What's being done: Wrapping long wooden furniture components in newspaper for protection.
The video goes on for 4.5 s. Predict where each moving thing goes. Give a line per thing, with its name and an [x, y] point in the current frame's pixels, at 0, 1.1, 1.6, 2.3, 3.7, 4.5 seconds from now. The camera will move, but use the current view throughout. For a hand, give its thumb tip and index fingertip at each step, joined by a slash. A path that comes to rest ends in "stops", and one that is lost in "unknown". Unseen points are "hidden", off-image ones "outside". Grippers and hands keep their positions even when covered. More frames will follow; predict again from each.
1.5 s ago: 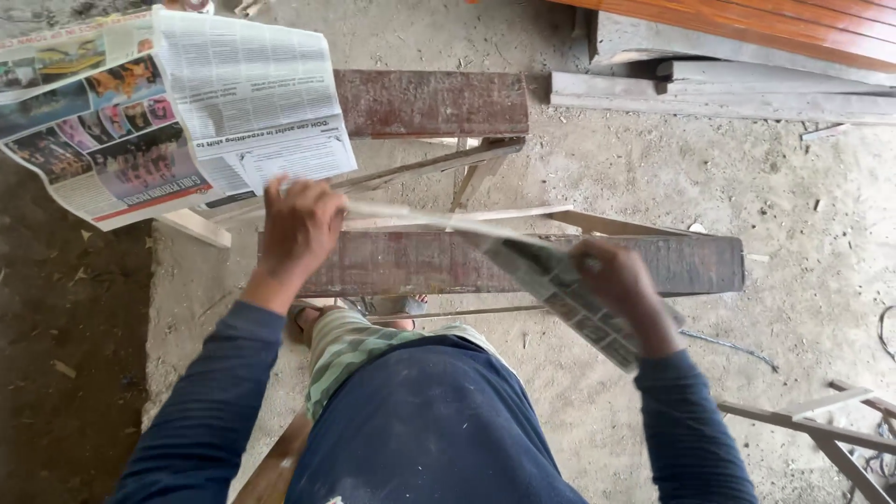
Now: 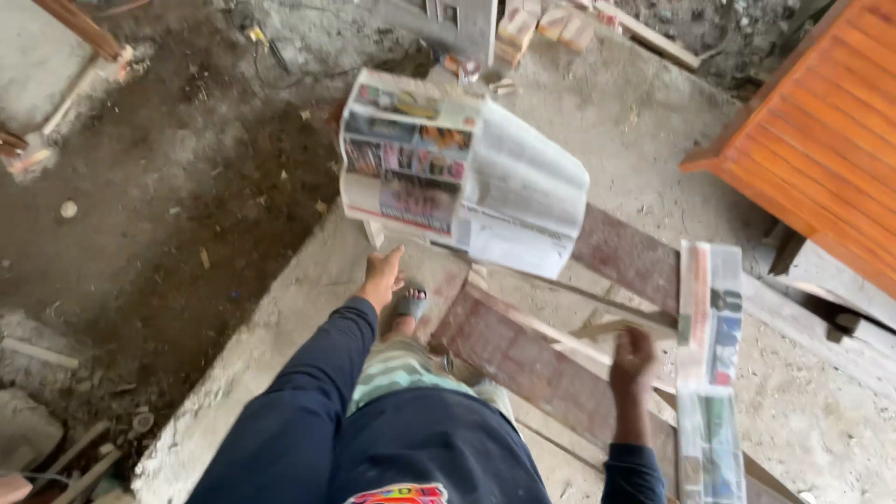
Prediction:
newspaper sheet with crossword, comics and photo collage: [409, 154] [415, 151] [493, 297] [526, 368] [546, 379] [543, 383]
left hand: [405, 243]/[395, 250] [357, 166]/[385, 173] [438, 153]/[452, 191] [423, 299]/[438, 270] [438, 327]/[436, 330] [438, 320]/[428, 337]
right hand: [619, 325]/[623, 320] [487, 253]/[482, 253] [564, 402]/[564, 408] [623, 463]/[642, 454] [655, 472]/[649, 473] [664, 473]/[645, 473]

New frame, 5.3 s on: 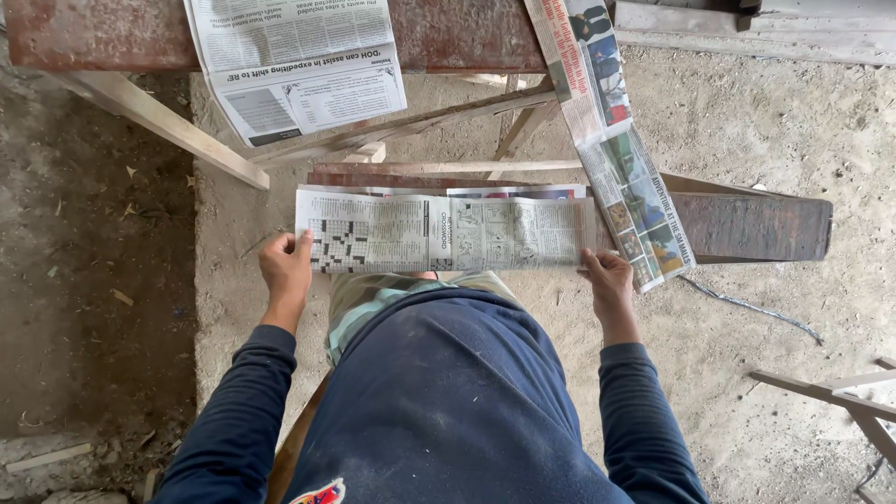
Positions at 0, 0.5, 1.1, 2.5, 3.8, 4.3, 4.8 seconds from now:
newspaper sheet with crossword, comics and photo collage: [447, 231] [447, 232] [449, 231] [456, 230] [455, 230] [453, 227] [460, 218]
left hand: [308, 231]/[306, 251] [310, 232]/[310, 245] [309, 227]/[297, 227] [313, 224]/[309, 233] [314, 222]/[310, 236] [313, 221]/[310, 235] [322, 205]/[316, 215]
right hand: [586, 251]/[581, 260] [581, 251]/[582, 262] [588, 234]/[593, 231] [585, 221]/[593, 233] [586, 220]/[592, 235] [585, 219]/[591, 238] [592, 208]/[598, 223]

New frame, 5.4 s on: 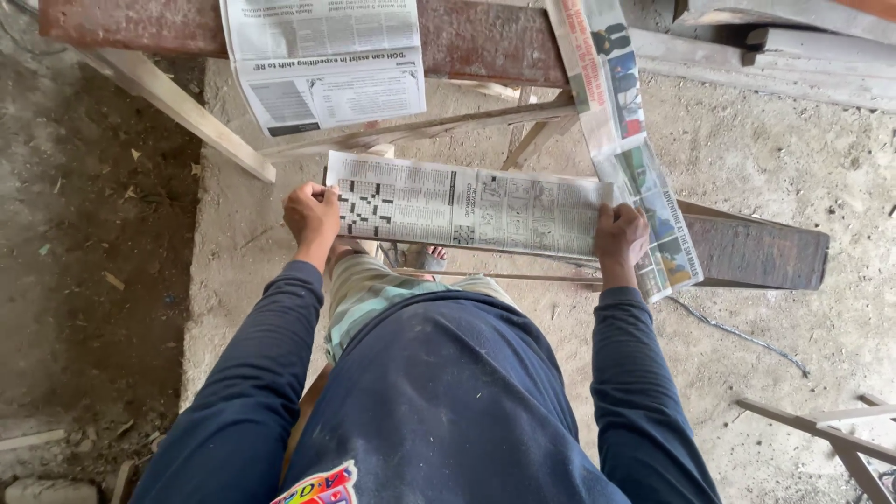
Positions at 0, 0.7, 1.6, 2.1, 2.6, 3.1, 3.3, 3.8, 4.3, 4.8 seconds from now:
right hand: [605, 202]/[609, 218] [602, 201]/[610, 221] [603, 201]/[614, 214] [611, 201]/[621, 203] [609, 203]/[614, 206] [609, 202]/[613, 207] [609, 203]/[615, 207] [610, 201]/[613, 207] [611, 200]/[612, 206] [605, 204]/[608, 213]

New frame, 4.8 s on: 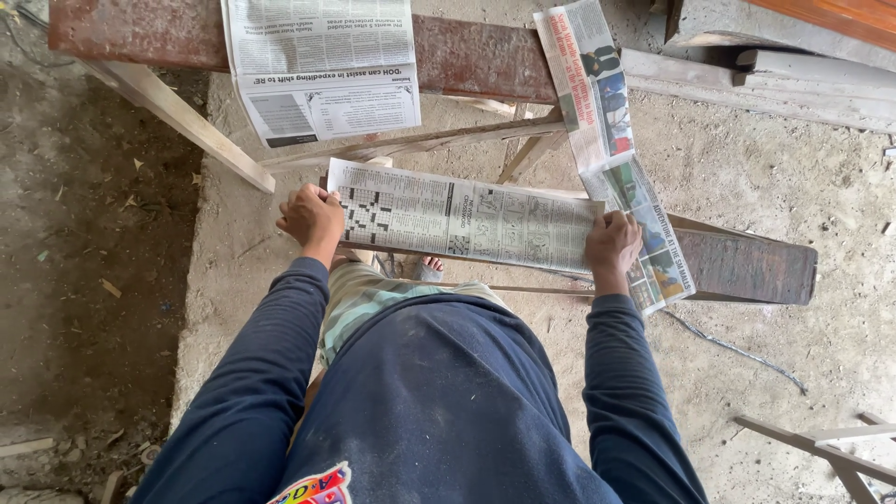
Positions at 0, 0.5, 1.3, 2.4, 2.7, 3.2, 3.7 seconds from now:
left hand: [336, 194]/[325, 199] [342, 186]/[346, 189] [409, 220]/[350, 191] [454, 238]/[420, 210] [461, 255]/[422, 196] [450, 262]/[419, 193] [399, 250]/[364, 197]
right hand: [596, 218]/[599, 226] [601, 212]/[608, 214] [515, 239]/[565, 229] [478, 239]/[507, 225] [464, 247]/[510, 213] [470, 261]/[510, 214] [511, 263]/[542, 221]

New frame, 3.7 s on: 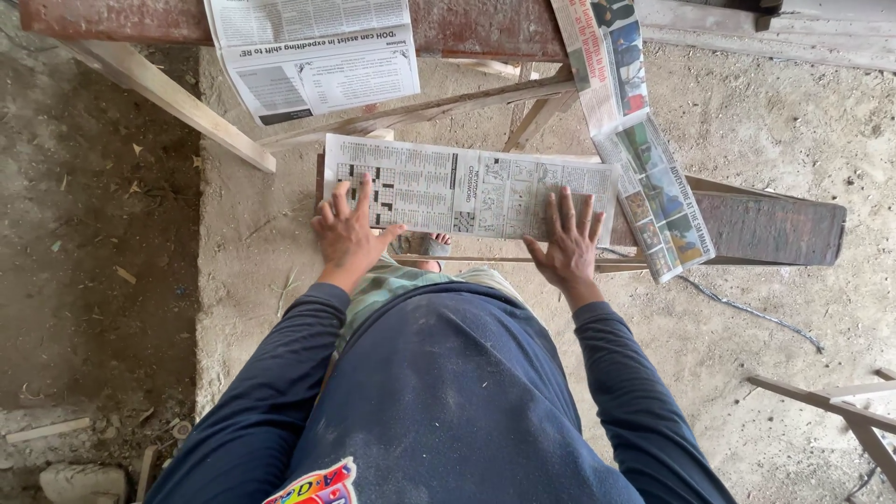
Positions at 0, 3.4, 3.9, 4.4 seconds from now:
newspaper sheet with crossword, comics and photo collage: [472, 192] [536, 217] [462, 181] [462, 172]
left hand: [404, 229]/[365, 176] [515, 263]/[527, 217] [347, 207]/[323, 164] [349, 200]/[341, 161]

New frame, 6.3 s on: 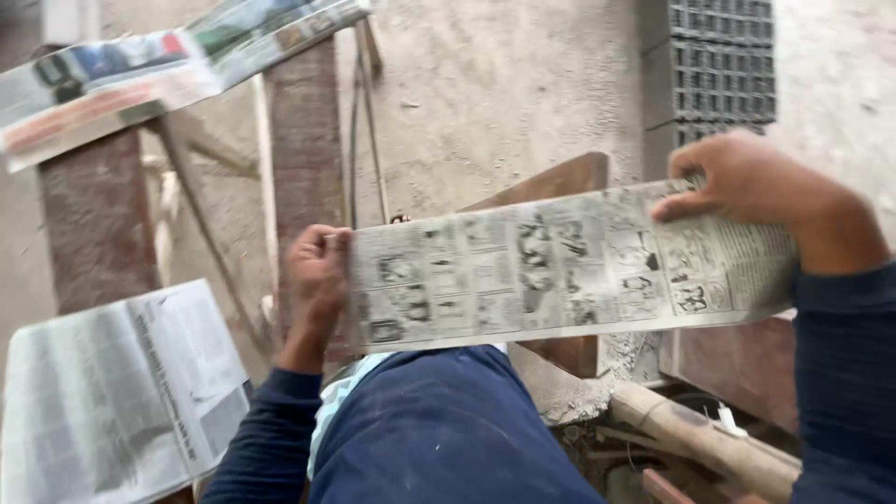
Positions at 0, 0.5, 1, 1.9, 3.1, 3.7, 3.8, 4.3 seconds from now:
newspaper sheet with crossword, comics and photo collage: [574, 266] [614, 268] [583, 255] [583, 250] [465, 289] [300, 334] [308, 339] [336, 314]
left hand: [347, 225]/[348, 238] [512, 208]/[498, 222] [517, 203]/[503, 217] [513, 201]/[503, 214] [343, 298]/[348, 283] [252, 409]/[254, 397] [261, 418]/[260, 406] [309, 440]/[313, 431]
right hand: [660, 214]/[684, 180] [643, 272]/[666, 240] [598, 259]/[597, 230] [606, 250]/[599, 225] [556, 241]/[564, 185] [398, 210]/[387, 171] [390, 194]/[379, 155] [364, 193]/[356, 194]

